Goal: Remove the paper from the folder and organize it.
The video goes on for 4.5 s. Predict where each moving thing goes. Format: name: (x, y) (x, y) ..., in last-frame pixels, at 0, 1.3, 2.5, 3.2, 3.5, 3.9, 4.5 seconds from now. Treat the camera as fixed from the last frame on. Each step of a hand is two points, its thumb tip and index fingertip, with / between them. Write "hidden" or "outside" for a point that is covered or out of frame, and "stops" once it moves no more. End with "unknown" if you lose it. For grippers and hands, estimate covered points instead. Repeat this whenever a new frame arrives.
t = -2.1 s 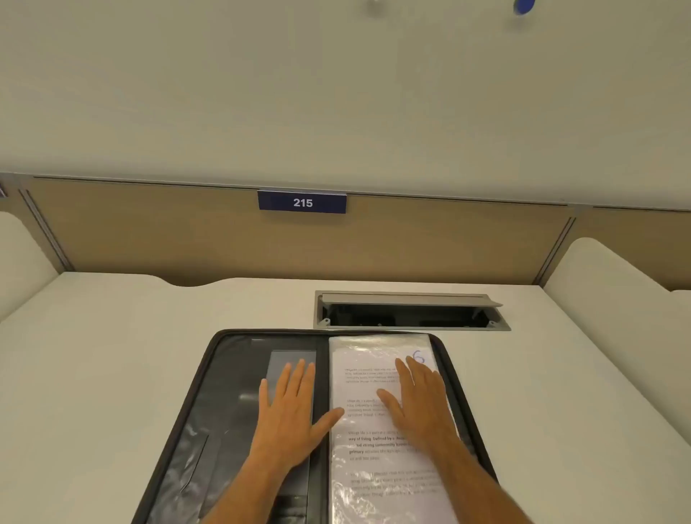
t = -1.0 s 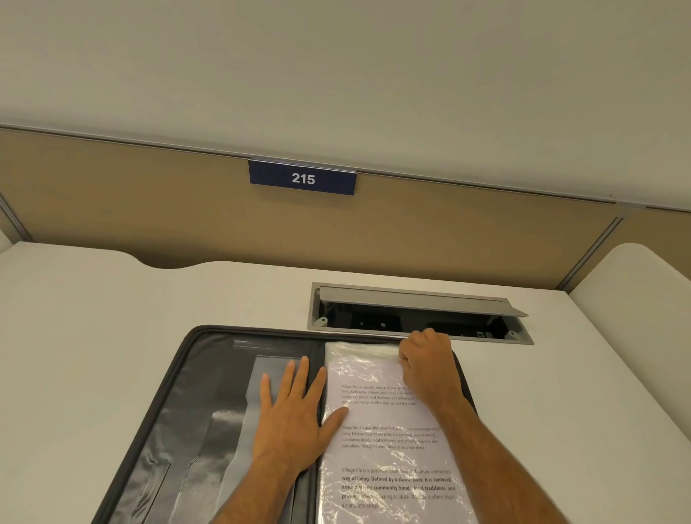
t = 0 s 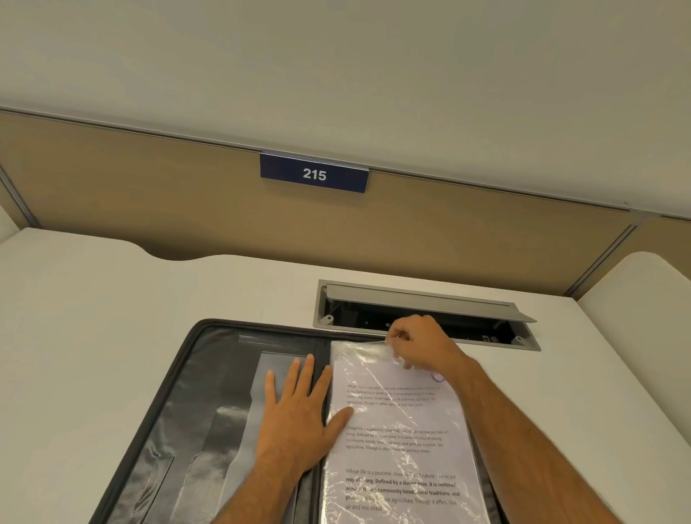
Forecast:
printed sheet marked 6: (402, 456) (397, 332) (348, 303) (136, 345) (45, 338) (22, 329) (15, 295)
left hand: (349, 412)/(325, 383) (364, 431)/(327, 388) (264, 297)/(272, 301) (22, 321)/(32, 318) outside outside outside
right hand: (395, 338)/(390, 345) (397, 254)/(401, 260) (399, 225)/(411, 188) (192, 334)/(200, 321) (92, 353)/(116, 314) (46, 338)/(79, 299) (23, 315)/(70, 287)

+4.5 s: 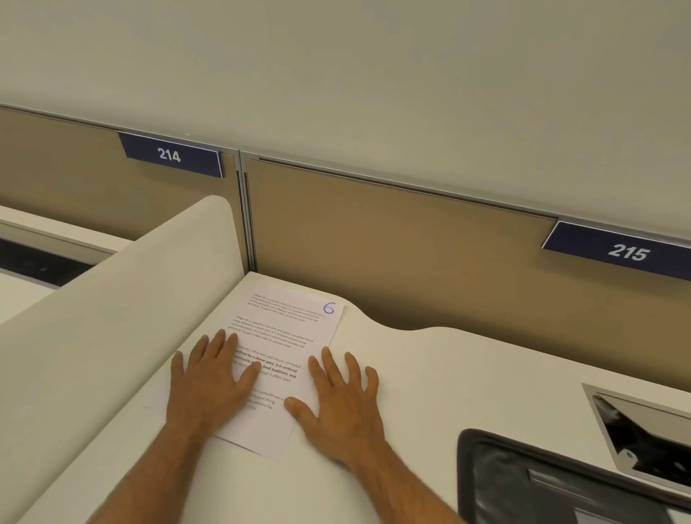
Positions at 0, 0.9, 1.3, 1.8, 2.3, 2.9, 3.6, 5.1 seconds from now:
left hand: (253, 362)/(232, 334) (378, 409)/(334, 361) outside/(500, 446) outside outside outside outside outside
right hand: (293, 396)/(314, 355) (398, 449)/(424, 375) outside/(660, 483) outside outside outside outside outside

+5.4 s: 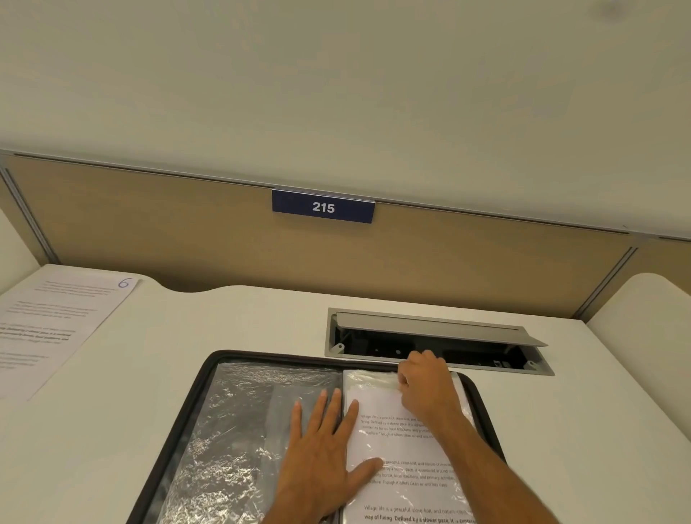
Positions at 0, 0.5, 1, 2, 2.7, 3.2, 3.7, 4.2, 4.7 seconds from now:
printed sheet marked 2: (412, 488) (412, 488) (418, 487) (408, 418) (408, 319) (326, 302) (167, 321) (20, 355) (31, 364)
clear plastic sleeve: (412, 467) (415, 467) (405, 453) stops
left hand: (380, 465)/(349, 430) (379, 463)/(352, 418) (383, 459)/(357, 408) (391, 476)/(357, 425) (381, 453)/(335, 373) (269, 315)/(246, 287) (67, 305)/(72, 314) outside outside
right hand: (396, 378)/(396, 374) (400, 373)/(396, 374) (388, 389)/(384, 387) (392, 329)/(393, 332) (404, 237)/(407, 237) (328, 242)/(327, 237) (198, 286)/(242, 255) (62, 352)/(86, 334) (63, 359)/(78, 348)

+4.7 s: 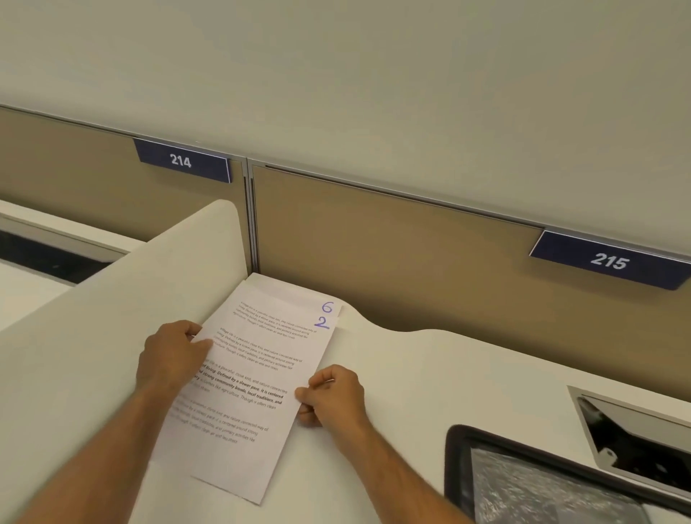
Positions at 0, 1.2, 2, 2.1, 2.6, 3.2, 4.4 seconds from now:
printed sheet marked 2: (250, 384) (244, 367) stops
left hand: (206, 342)/(197, 328) (435, 456)/(385, 373) outside outside outside outside outside/(485, 489)
right hand: (302, 398)/(315, 388) (462, 484)/(504, 415) outside outside outside outside outside

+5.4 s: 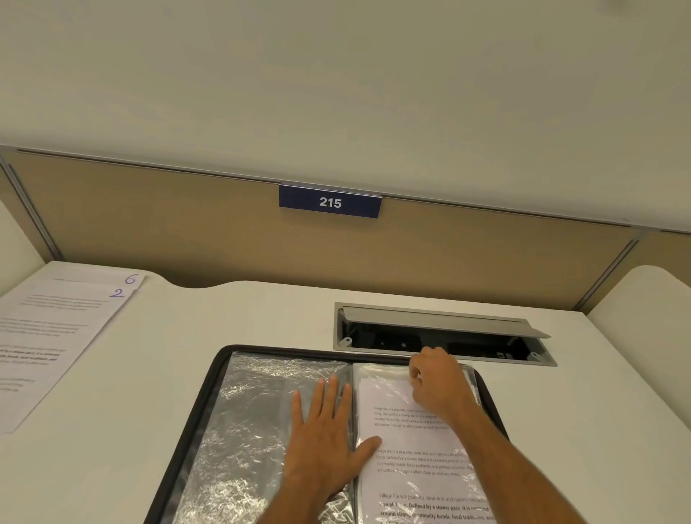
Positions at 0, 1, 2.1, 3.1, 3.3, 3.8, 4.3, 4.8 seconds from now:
printed sheet marked 3: (430, 478) (431, 477) (421, 342) (315, 291) (273, 312) (101, 337) (13, 385) (26, 375)
left hand: (380, 446)/(344, 413) (380, 443)/(347, 406) (379, 441)/(341, 402) (270, 301)/(230, 269) (196, 303)/(198, 311) outside outside outside
right hand: (409, 377)/(410, 375) (414, 373)/(404, 376) (410, 256)/(417, 260) (323, 223)/(325, 213) (264, 230)/(274, 209) (152, 346)/(175, 322) (51, 377)/(56, 367) (63, 364)/(61, 356)

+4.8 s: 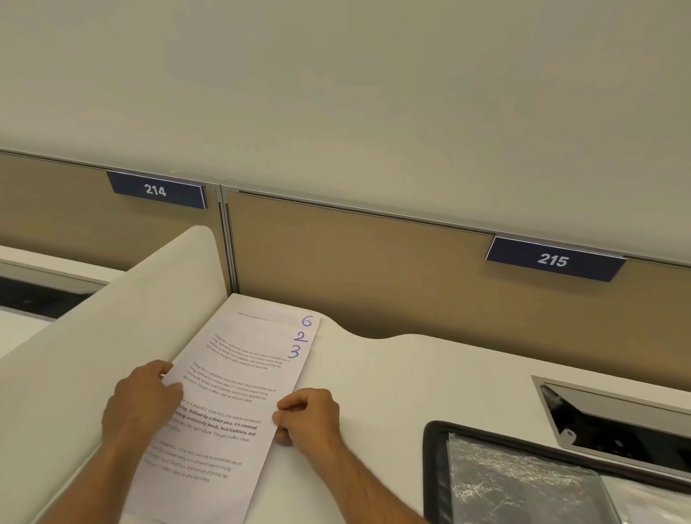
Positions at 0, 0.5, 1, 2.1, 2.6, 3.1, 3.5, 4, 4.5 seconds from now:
printed sheet marked 3: (221, 416) (226, 416) (215, 397) stops
clear plastic sleeve: (653, 506) (653, 506) (653, 506) (653, 506) outside outside outside outside outside
left hand: (172, 390)/(174, 372) (199, 388)/(179, 358) (358, 442)/(315, 402) outside outside outside outside outside/(547, 486) outside/(469, 523)
right hand: (279, 421)/(280, 413) (272, 418)/(283, 406) (391, 478)/(413, 405) outside outside outside outside outside outside

